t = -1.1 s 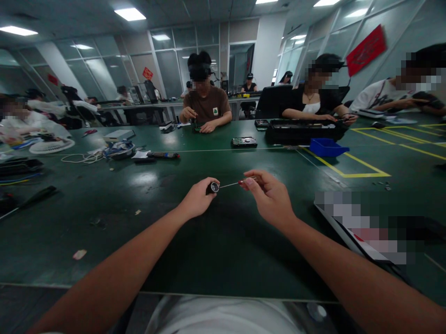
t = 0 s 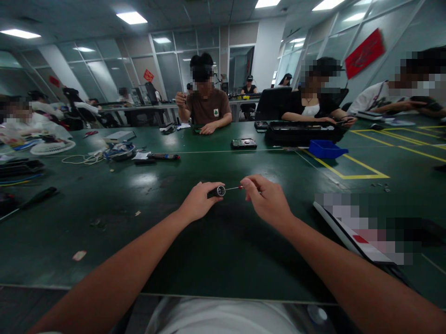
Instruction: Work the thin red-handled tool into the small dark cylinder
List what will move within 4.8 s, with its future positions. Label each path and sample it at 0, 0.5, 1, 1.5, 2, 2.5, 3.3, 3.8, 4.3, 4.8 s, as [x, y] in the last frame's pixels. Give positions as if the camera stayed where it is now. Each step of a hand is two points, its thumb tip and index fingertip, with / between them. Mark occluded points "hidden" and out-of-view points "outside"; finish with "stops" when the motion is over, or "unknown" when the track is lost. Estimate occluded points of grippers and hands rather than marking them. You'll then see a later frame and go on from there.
small dark cylinder with silver rim: [219, 191] [219, 192] [219, 193] [219, 193] [219, 193] [218, 192] [218, 192] [219, 194] [208, 180] [208, 183]
small round metal insert: [221, 191] [221, 192] [221, 193] [221, 193] [221, 193] [221, 192] [220, 192] [223, 195] [227, 200] [225, 199]
left hand: [221, 197]/[225, 185] [221, 198]/[225, 187] [221, 198]/[225, 187] [221, 198]/[226, 187] [221, 198]/[226, 187] [221, 197]/[225, 186] [221, 197]/[225, 186] [220, 200]/[226, 189] [212, 183]/[213, 175] [226, 200]/[228, 193]
right hand: [244, 181]/[240, 186] [245, 182]/[240, 181] [245, 185]/[241, 175] [242, 184]/[241, 171] [243, 188]/[240, 170] [246, 180]/[243, 175] [254, 171]/[250, 177] [246, 178]/[244, 182] stops

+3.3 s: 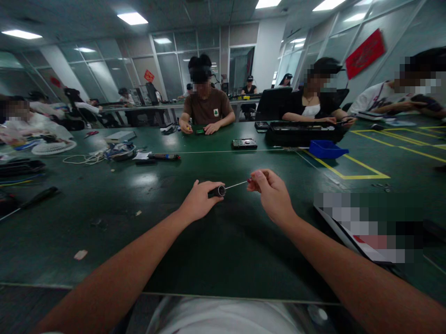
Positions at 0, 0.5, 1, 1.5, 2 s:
small dark cylinder with silver rim: [218, 192] [219, 194] [208, 180] [208, 183] [208, 185]
small round metal insert: [221, 191] [223, 194] [227, 200] [226, 199] hidden
left hand: [221, 197]/[225, 186] [221, 200]/[226, 189] [213, 183]/[214, 174] [226, 199]/[228, 193] [216, 186]/[214, 185]
right hand: [254, 171]/[251, 176] [246, 178]/[245, 182] stops

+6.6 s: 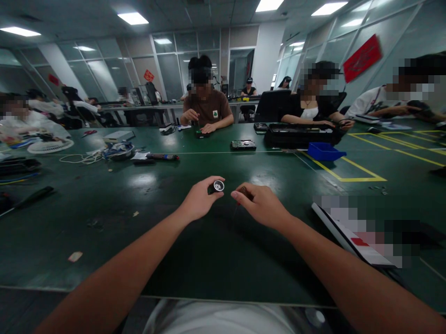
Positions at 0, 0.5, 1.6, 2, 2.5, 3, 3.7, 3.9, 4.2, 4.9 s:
thin red-handled screwdriver: [239, 199] [240, 188] [240, 190] [245, 185] [243, 185] [244, 187] [243, 188] [243, 186] [240, 188] [245, 185]
small dark cylinder with silver rim: [217, 186] [218, 193] [218, 195] [219, 196] [219, 195] [219, 195] [219, 196] [217, 194] [218, 196] [214, 188]
small round metal insert: [219, 186] [220, 193] [220, 195] [222, 196] [222, 194] [223, 196] [222, 196] [221, 194] [222, 196] [230, 206]
left hand: [222, 193]/[225, 180] [221, 199]/[225, 188] [221, 199]/[224, 188] [222, 200]/[227, 189] [222, 200]/[227, 188] [221, 200]/[226, 189] [221, 201]/[226, 189] [220, 200]/[225, 188] [221, 202]/[227, 190] [220, 193]/[220, 185]
right hand: [233, 193]/[236, 199] [244, 181]/[240, 183] [244, 185]/[240, 182] [251, 172]/[248, 180] [247, 178]/[245, 181] [248, 180]/[245, 183] [245, 181]/[243, 184] [245, 181]/[243, 183] [243, 183]/[241, 185] [247, 179]/[245, 182]

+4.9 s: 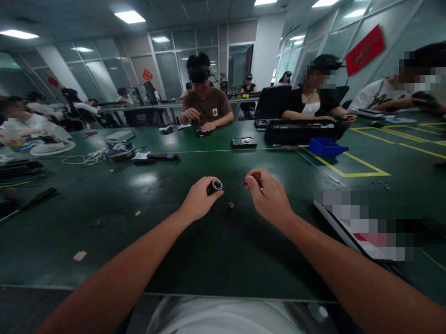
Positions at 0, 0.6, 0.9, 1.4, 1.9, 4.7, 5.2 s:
small dark cylinder with silver rim: [215, 186] [210, 186] [208, 186] [205, 186] [160, 168] hidden hidden
small round metal insert: [231, 204] [230, 204] [230, 207] [214, 186] hidden hidden hidden
left hand: [221, 191]/[220, 183] [232, 204]/[232, 200] [230, 208]/[233, 204] [215, 186]/[216, 186] [163, 160]/[166, 159] unknown

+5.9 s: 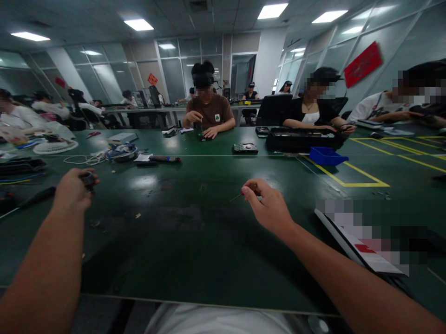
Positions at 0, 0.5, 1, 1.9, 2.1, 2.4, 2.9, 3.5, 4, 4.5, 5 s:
small dark cylinder with silver rim: [87, 180] [178, 167] [218, 191] [221, 196] stops
left hand: [88, 174]/[94, 173] [190, 168]/[187, 166] [224, 197]/[224, 187] [227, 204]/[229, 194] stops
right hand: [244, 188]/[243, 189] [241, 190]/[240, 192] [250, 184]/[248, 191] [248, 182]/[245, 186] [242, 189]/[247, 194] [246, 191]/[243, 191] [248, 190]/[242, 190] [254, 176]/[251, 185] [253, 178]/[249, 183] [246, 187]/[242, 190] [249, 184]/[241, 186]

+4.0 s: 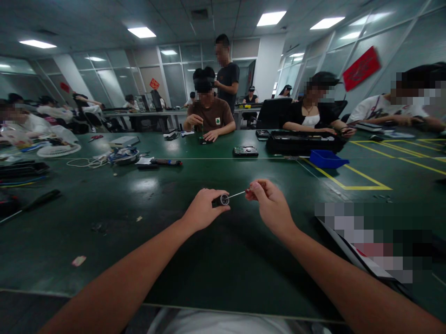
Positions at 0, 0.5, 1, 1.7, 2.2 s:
right hand: [253, 182]/[249, 186] [246, 191]/[242, 193] [249, 188]/[241, 190] [255, 180]/[252, 184] [245, 189]/[245, 194]

